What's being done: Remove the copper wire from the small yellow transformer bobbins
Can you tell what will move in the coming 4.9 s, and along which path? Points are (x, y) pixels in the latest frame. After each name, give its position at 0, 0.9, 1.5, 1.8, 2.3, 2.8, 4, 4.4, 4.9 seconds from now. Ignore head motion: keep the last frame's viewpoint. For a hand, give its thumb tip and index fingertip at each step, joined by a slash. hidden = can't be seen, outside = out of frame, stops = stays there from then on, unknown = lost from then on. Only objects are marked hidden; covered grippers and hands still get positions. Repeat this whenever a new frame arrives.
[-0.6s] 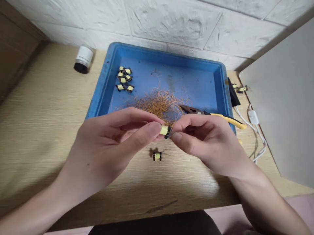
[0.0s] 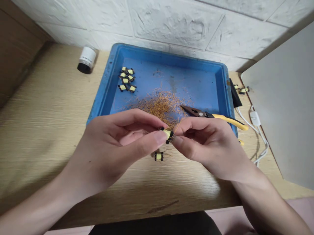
left hand: (165, 135)/(167, 133) (162, 132)/(160, 132) (162, 133)/(161, 135) (165, 135)/(164, 136) (163, 134)/(164, 134) (168, 137)/(172, 137) (162, 134)/(164, 137) (161, 128)/(164, 132) (161, 127)/(161, 129)
right hand: (167, 146)/(174, 149) (165, 148)/(171, 143) (163, 149)/(172, 146) (165, 147)/(174, 151) (163, 149)/(173, 148) (166, 155)/(174, 154) (158, 147)/(177, 141) (165, 137)/(172, 141) (170, 136)/(172, 144)

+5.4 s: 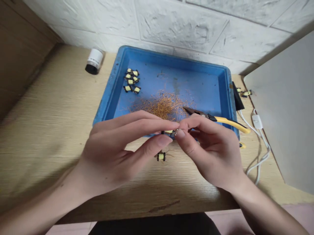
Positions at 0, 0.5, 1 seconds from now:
left hand: (164, 131)/(179, 130) (148, 134)/(180, 128) (153, 136)/(177, 135)

